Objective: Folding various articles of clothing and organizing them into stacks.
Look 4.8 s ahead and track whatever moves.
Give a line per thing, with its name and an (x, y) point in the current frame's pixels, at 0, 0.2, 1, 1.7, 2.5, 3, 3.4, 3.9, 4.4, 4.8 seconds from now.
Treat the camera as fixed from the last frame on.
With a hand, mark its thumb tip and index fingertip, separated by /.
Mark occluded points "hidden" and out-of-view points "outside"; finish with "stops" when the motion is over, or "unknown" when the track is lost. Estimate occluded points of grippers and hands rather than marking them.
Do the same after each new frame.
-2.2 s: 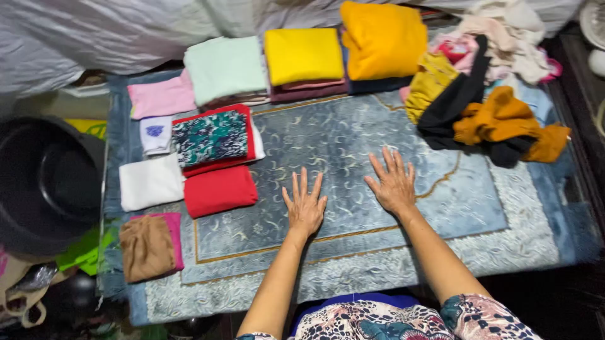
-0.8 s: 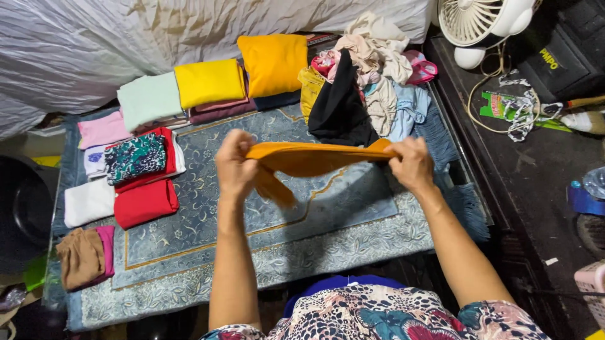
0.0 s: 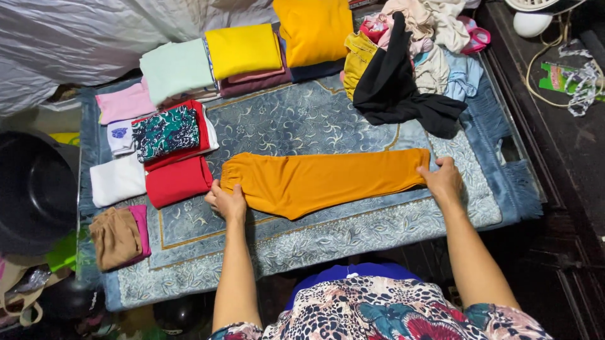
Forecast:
mustard orange pants: (321, 179) (320, 180) (332, 185) (331, 174) (329, 178) (331, 179) (300, 191) (296, 191) (289, 192) (290, 192)
left hand: (237, 184)/(215, 180) (241, 184)/(224, 180) (252, 187)/(248, 176) (288, 181)/(279, 163) (235, 190)/(220, 182) (315, 214)/(314, 207) (243, 189)/(267, 184) (256, 190)/(254, 183) (237, 195)/(241, 198) (255, 200)/(246, 195)
right hand: (420, 166)/(437, 161) (414, 172)/(435, 164) (348, 185)/(353, 161) (321, 198)/(319, 177) (417, 160)/(448, 146) (422, 150)/(436, 137) (303, 187)/(308, 152) (325, 193)/(322, 168) (327, 189)/(334, 164) (332, 182)/(339, 160)

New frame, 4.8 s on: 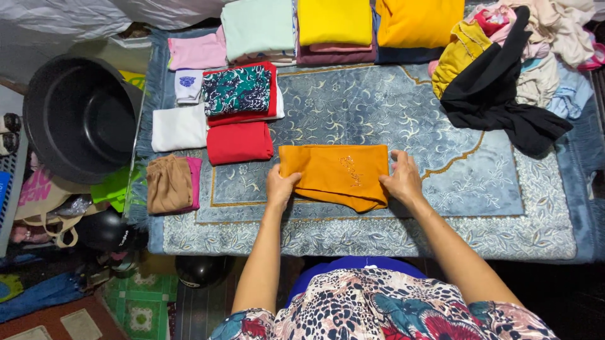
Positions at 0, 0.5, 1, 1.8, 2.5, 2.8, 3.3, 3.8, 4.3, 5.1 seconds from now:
mustard orange pants: (335, 175) (369, 145) (363, 161) (367, 154) (376, 182) (375, 180) (370, 180) (379, 178) (265, 154) (233, 141)
left hand: (300, 175)/(291, 167) (346, 139)/(345, 95) (340, 202)/(354, 190) (354, 176)/(345, 164) (364, 174)/(358, 164) (357, 170)/(353, 162) (347, 162)/(345, 156) (364, 173)/(352, 171) (247, 157)/(230, 143) (245, 150)/(226, 133)
right hand: (382, 174)/(395, 153) (393, 128)/(377, 115) (383, 199)/(382, 194) (380, 203)/(372, 174) (395, 176)/(392, 178) (401, 164)/(408, 162) (383, 182)/(390, 159) (393, 173)/(402, 168) (286, 154)/(280, 144) (279, 159)/(274, 137)

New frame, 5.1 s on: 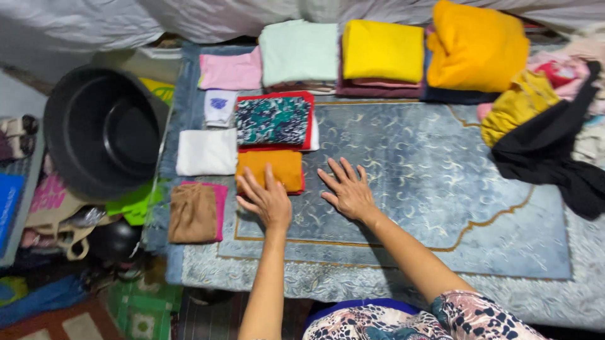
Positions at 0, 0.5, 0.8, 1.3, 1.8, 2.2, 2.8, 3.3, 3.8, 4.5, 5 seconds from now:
mustard orange pants: (270, 170) (257, 166) stops
black pants: (548, 146) (548, 146) (548, 146) (554, 171) (525, 224) (445, 229) (466, 200) (440, 227) (450, 220) (480, 213) (465, 211)
left hand: (285, 182)/(268, 164) (389, 205)/(390, 181) (439, 221)/(442, 197) (506, 217)/(498, 203) (449, 228)/(450, 219) (357, 211)/(348, 200) (364, 221)/(345, 194) (348, 220)/(342, 209) (363, 216)/(361, 207) (364, 201)/(351, 192) (356, 206)/(346, 201)
right hand: (322, 196)/(319, 171) (469, 206)/(488, 184) (565, 203)/outside (551, 227)/(529, 213) (493, 229)/(498, 221) (534, 194)/(533, 180) (473, 225)/(479, 204) (469, 233)/(467, 229) (543, 207)/(544, 199) (496, 238)/(498, 223) (506, 213)/(520, 198)

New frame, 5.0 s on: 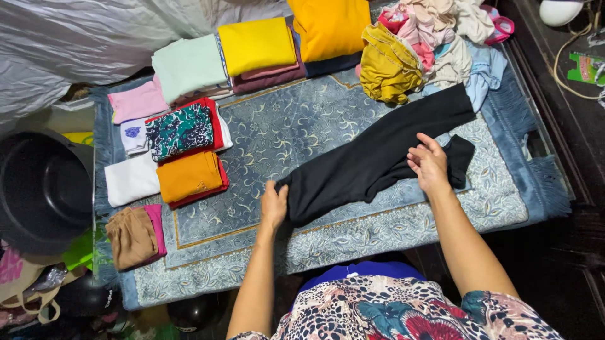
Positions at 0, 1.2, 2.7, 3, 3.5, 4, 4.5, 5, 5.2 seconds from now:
black pants: (373, 159) (341, 171) (335, 174) (341, 176) (337, 179) (346, 180) (356, 185) (328, 150) (323, 128)
left hand: (285, 186)/(277, 185) (315, 199)/(313, 191) (301, 197)/(303, 191) (302, 199)/(304, 194) (313, 208)/(311, 202) (323, 219)/(323, 211) (331, 225)/(327, 222) (264, 162)/(254, 157) (250, 115)/(242, 114)
right hand: (410, 150)/(418, 133) (421, 167)/(423, 161) (424, 158)/(430, 139) (441, 142)/(447, 138) (408, 149)/(419, 133) (451, 174)/(462, 155) (340, 179)/(345, 168) (353, 130)/(342, 90) (353, 94)/(352, 80)

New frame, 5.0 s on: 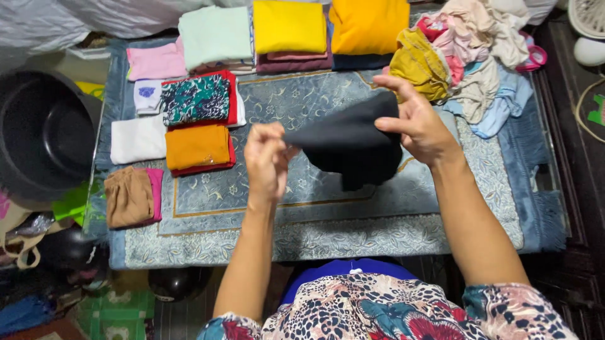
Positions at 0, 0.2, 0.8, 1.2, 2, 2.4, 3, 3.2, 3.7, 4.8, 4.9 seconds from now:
black pants: (350, 142) (348, 119) (349, 162) (349, 166) (363, 164) (363, 176) (360, 184) (357, 184) (353, 177) (359, 114) (353, 143)
left hand: (283, 142)/(274, 135) (280, 92)/(272, 89) (310, 194)/(311, 192) (326, 138)/(316, 118) (355, 170)/(355, 137) (333, 222)/(342, 216) (342, 161)/(344, 156) (358, 147)/(360, 138) (336, 131)/(340, 137) (348, 142)/(351, 122) (337, 174)/(348, 155)
right hand: (378, 126)/(375, 84) (386, 91)/(388, 76) (376, 208)/(372, 207) (366, 184)/(365, 166) (376, 168)/(385, 161) (415, 197)/(420, 183) (401, 204)/(407, 191) (403, 191)/(411, 181) (374, 137)/(380, 130) (378, 144)/(381, 122) (375, 172)/(376, 154)

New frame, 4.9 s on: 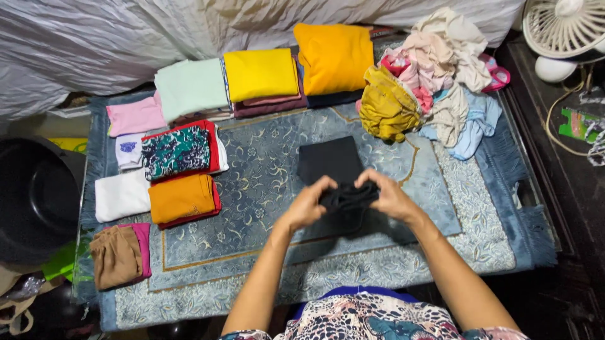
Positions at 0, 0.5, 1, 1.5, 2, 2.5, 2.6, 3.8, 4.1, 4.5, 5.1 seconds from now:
black pants: (337, 177) (343, 183) (344, 179) (346, 148) (334, 39) stops
mustard yellow ruffled garment: (389, 104) (389, 104) (389, 104) (389, 104) (389, 104) (377, 91) (380, 99) (412, 148) (367, 157) (367, 160) (390, 165)
left hand: (325, 209)/(333, 190) (329, 184)/(316, 157) (334, 183)/(326, 159) (323, 154)/(312, 134) (333, 71)/(327, 47) (336, 109)/(321, 80) (341, 124)/(328, 94) (319, 154)/(324, 142) (317, 197)/(317, 173) (312, 181)/(311, 176) (311, 148)/(317, 138)
right hand: (362, 204)/(360, 187) (356, 179)/(363, 154) (352, 171)/(359, 146) (360, 142)/(364, 126) (353, 55)/(353, 36) (375, 81)/(383, 58) (392, 98)/(396, 80) (527, 149)/(508, 123) (453, 184)/(468, 180) (388, 195)/(386, 186) (448, 178)/(451, 168)

